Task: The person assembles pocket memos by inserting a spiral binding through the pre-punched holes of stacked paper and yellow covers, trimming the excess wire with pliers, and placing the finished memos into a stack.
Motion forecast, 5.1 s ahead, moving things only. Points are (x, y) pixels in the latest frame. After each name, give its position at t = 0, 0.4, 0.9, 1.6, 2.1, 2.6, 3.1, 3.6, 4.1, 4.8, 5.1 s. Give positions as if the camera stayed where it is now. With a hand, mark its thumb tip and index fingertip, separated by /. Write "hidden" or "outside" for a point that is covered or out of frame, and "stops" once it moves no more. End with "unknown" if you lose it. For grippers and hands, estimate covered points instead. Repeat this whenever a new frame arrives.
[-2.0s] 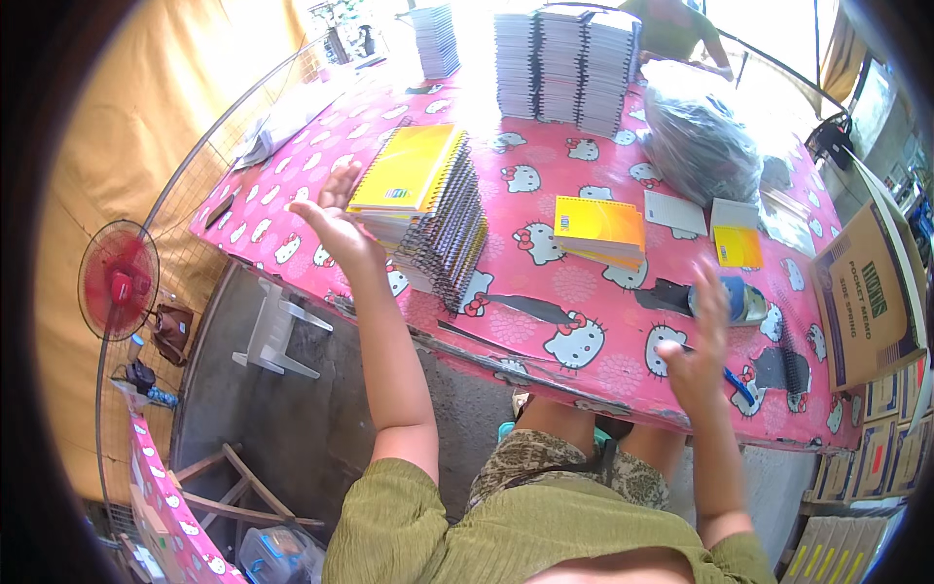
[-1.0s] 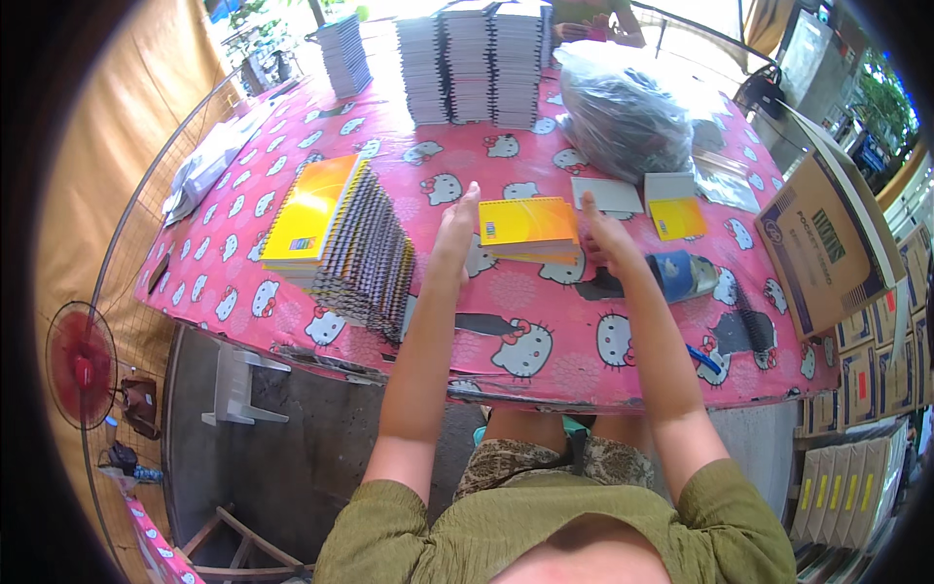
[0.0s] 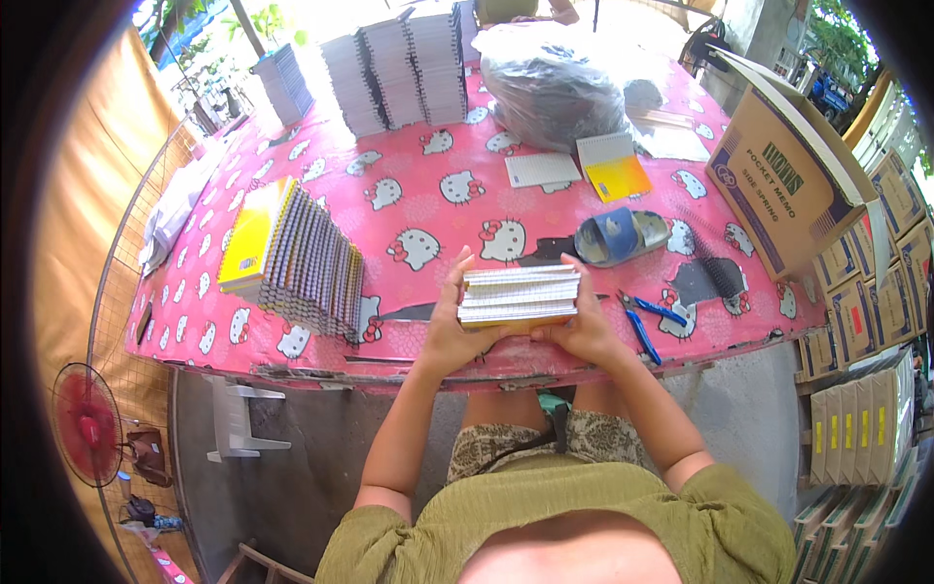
blue slide sandal: (622, 235) (622, 235) (622, 235) (622, 235) (622, 235) (622, 235) (622, 235) (616, 222) (613, 249) (550, 229) (564, 214)
stack of unbound yellow memos: (518, 296) (523, 309) (540, 318) stops
black spiral coil: hidden hidden hidden (697, 216) (599, 273) (603, 275) (583, 285) (591, 297) (588, 295) (566, 275) (560, 268)
left hand: (508, 329)/(459, 253) (511, 324)/(479, 271) (468, 286)/(399, 242) (542, 286)/(535, 277) (552, 287)/(536, 270) (555, 290)/(538, 276) (552, 292)/(538, 278) (540, 302)/(532, 281) (548, 300)/(536, 261) (509, 269)/(489, 240) (491, 272)/(482, 245)
right hand: (528, 340)/(567, 253) (540, 340)/(568, 268) (566, 300)/(581, 284) (708, 211)/(707, 198) (607, 282)/(599, 264) (600, 285)/(595, 267) (583, 286)/(586, 275) (647, 250)/(647, 219) (609, 279)/(593, 245) (573, 248)/(563, 221) (561, 243)/(552, 214)

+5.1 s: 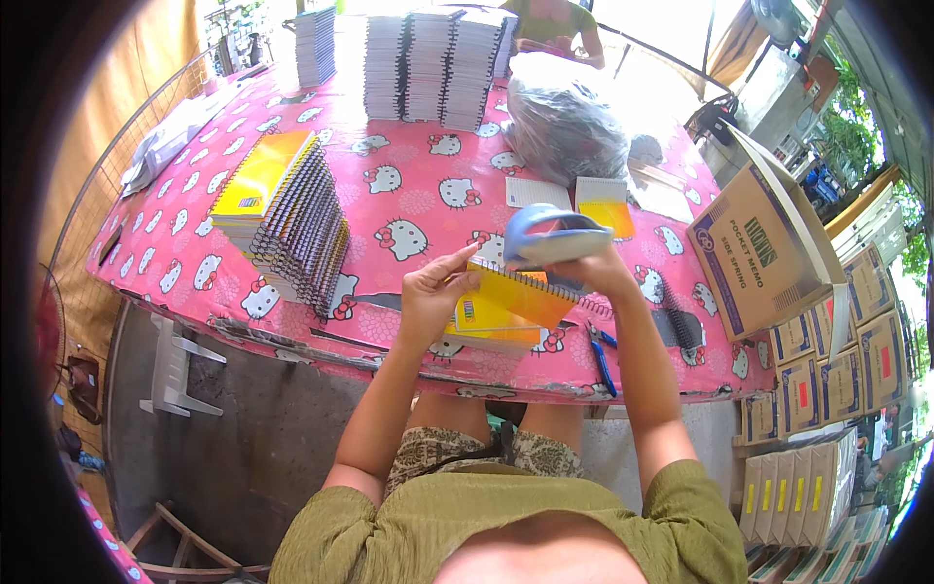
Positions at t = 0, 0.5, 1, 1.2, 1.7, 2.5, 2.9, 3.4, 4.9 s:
blue slide sandal: (558, 238) (592, 278) stops
blue-handled pliers: (601, 347) (601, 347) (551, 359) (543, 375) (608, 339) (603, 335) (619, 343) stops
yellow pocket memo: (514, 299) (512, 246) (507, 294) (517, 301) (255, 172) (246, 181) (263, 170) stops
yellow pocket memo: hidden (475, 294) (475, 294) (475, 294) (475, 294) (475, 294) (523, 298) (516, 290) (501, 300)
black spiral coil: (543, 286) (524, 240) (530, 305) (537, 310) (263, 135) hidden hidden hidden hidden
left hand: (477, 276)/(475, 249) (498, 276)/(488, 267) (508, 338)/(510, 329) (507, 338)/(510, 332) (200, 85)/(212, 62) (298, 125)/(309, 120) (493, 260)/(500, 211) (515, 299)/(525, 288) (510, 312)/(508, 293)
right hand: (547, 265)/(544, 236) (601, 329)/(632, 299) (547, 374)/(558, 349) (551, 373)/(536, 374) (602, 349)/(621, 331) (592, 339)/(617, 318) (530, 295)/(549, 291) (662, 303)/(671, 299) (554, 308)/(553, 298)

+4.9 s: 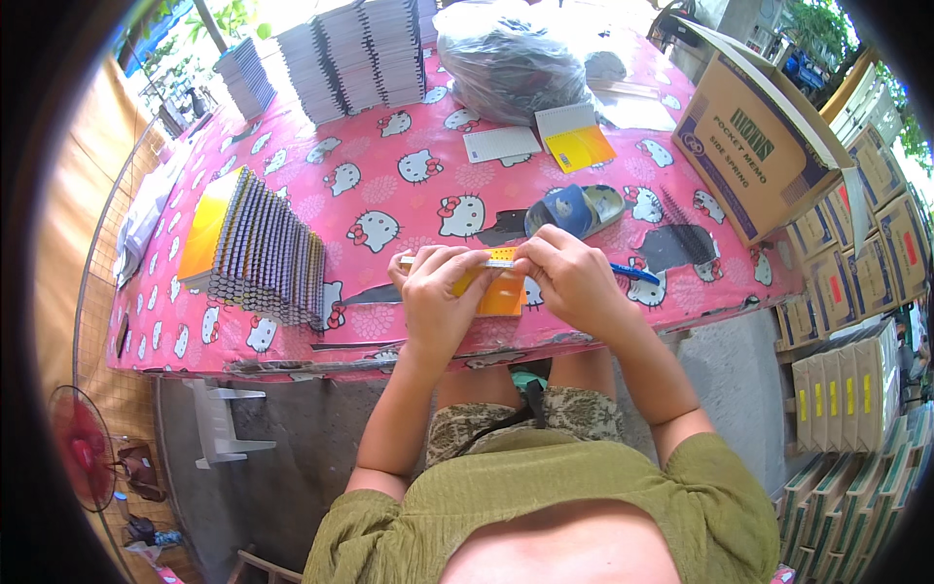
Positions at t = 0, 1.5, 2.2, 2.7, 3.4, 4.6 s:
blue slide sandal: (576, 212) (518, 209) (577, 206) stops
blue-handled pliers: (633, 273) (633, 273) (604, 281) (539, 335) (500, 348) (582, 287)
yellow pocket memo: (467, 269) (482, 281) (457, 271) (472, 273) (469, 272) (205, 224)
yellow pocket memo: hidden hidden (426, 277) (426, 277) (426, 277) (483, 282)
black spiral coil: (514, 264) (489, 256) (489, 272) (495, 280) (486, 278) hidden
left hand: (491, 275)/(483, 256) (443, 260)/(429, 234) (475, 313)/(474, 300) (489, 314)/(476, 309) (466, 304)/(453, 296) (476, 243)/(479, 228)
right hand: (536, 258)/(532, 249) (514, 235)/(506, 208) (602, 292)/(627, 251) (551, 351)/(552, 318) (531, 332)/(518, 334) (677, 203)/(679, 194)

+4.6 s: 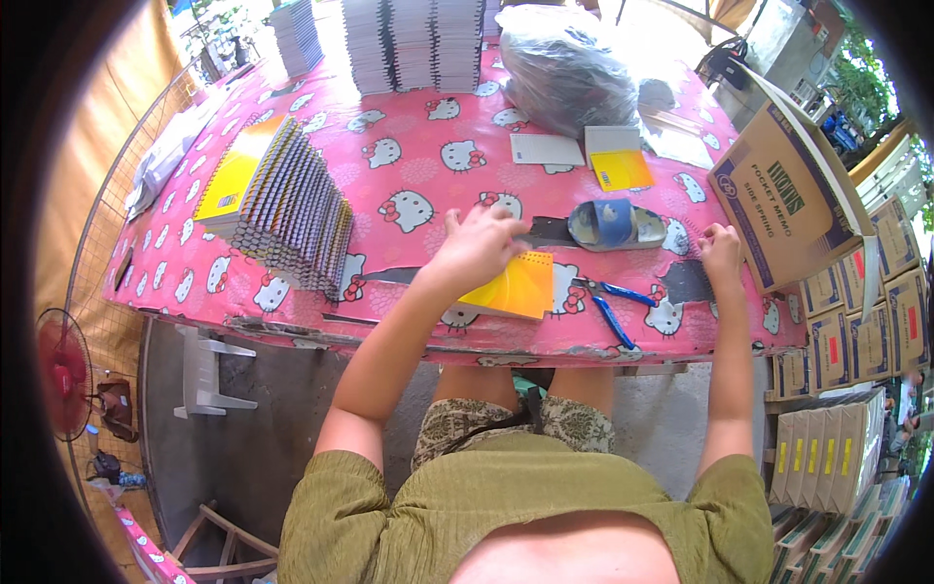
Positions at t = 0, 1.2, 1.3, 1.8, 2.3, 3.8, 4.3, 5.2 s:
blue slide sandal: (617, 225) (617, 225) (617, 225) (614, 227) (651, 254) (579, 230) stops
blue-handled pliers: (607, 302) (607, 302) (607, 302) (607, 302) (607, 302) (576, 338) (550, 332) (620, 298)
yellow pocket memo: (511, 282) (506, 271) (506, 271) (519, 271) (528, 274) (506, 266) (500, 254) (243, 175)
black spiral coil: hidden (576, 275) (565, 274) (581, 281) (570, 278) (535, 274) (518, 254) hidden
left hand: (512, 242)/(517, 228) (536, 277)/(525, 265) (535, 276)/(526, 266) (532, 279)/(529, 263) (549, 284)/(542, 241) (518, 309)/(519, 303) (480, 284)/(477, 278) (299, 111)/(306, 109)
right hand: (704, 241)/(707, 232) (572, 283)/(572, 272) (568, 276)/(571, 266) (640, 251)/(645, 217) (620, 259)/(612, 223) (582, 355)/(585, 316) (577, 333)/(560, 316) (688, 264)/(695, 261)

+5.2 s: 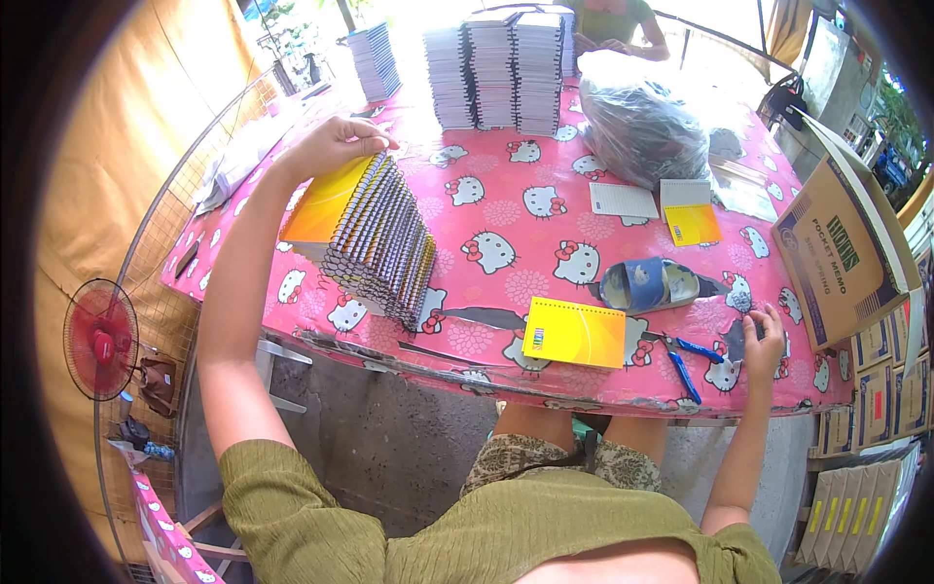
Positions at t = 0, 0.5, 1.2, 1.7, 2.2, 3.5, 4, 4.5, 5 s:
blue slide sandal: (649, 285) (649, 285) (649, 285) (649, 285) (649, 285) (656, 289) (654, 284) (626, 284) (652, 267)
yellow pocket memo: (575, 331) (575, 331) (601, 330) (592, 334) (590, 331) (588, 329) (579, 322) (580, 327) (597, 316)
black spiral coil: hidden hidden (667, 338) (667, 339) (654, 336) (654, 335) (627, 329) (600, 326) (602, 303)
left hand: (388, 146)/(394, 144) (500, 298)/(498, 242) (598, 323)/(598, 312) (612, 340)/(600, 326) (612, 337)/(602, 326) (594, 334)/(594, 292) (574, 323)/(568, 293) (550, 316)/(543, 288) (555, 310)/(552, 296)
right hand: (748, 319)/(754, 316) (744, 322)/(750, 319) (661, 345)/(666, 328) (658, 350)/(664, 334) (658, 348)/(656, 334) (656, 313)/(659, 293) (639, 311)/(639, 287) (616, 307)/(613, 282) (667, 291)/(676, 259)

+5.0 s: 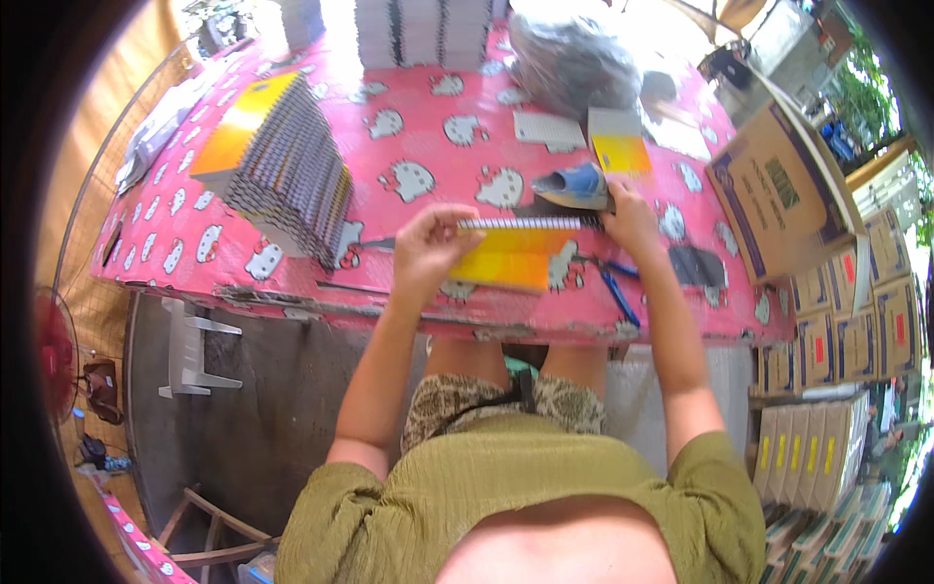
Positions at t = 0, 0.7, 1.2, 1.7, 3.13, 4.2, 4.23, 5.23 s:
blue slide sandal: (574, 188) (580, 207) (580, 207) (580, 207) (580, 207) (570, 184) (576, 179) (591, 194)
blue-handled pliers: (614, 280) (622, 273) (544, 302) (616, 264) hidden (602, 275) stops
yellow pocket memo: (518, 238) (512, 236) (501, 238) (240, 111) (232, 127) stops
yellow pocket memo: hidden (476, 263) (476, 263) (476, 263) (512, 236) (511, 241) (508, 242) (516, 245)
black spiral coil: (522, 223) (530, 244) (525, 243) hidden hidden hidden hidden hidden
left hand: (473, 233)/(468, 219) (523, 264)/(510, 255) (505, 268)/(505, 263) (186, 112)/(176, 139) (521, 243)/(519, 230) (528, 253)/(515, 235) (528, 253)/(515, 236) (509, 233)/(494, 215)
right hand: (591, 216)/(599, 185) (609, 291)/(623, 263) (552, 313)/(549, 291) (605, 276)/(618, 254) (572, 254)/(573, 236) (599, 220)/(599, 192) (599, 220)/(599, 190) (579, 223)/(575, 189)

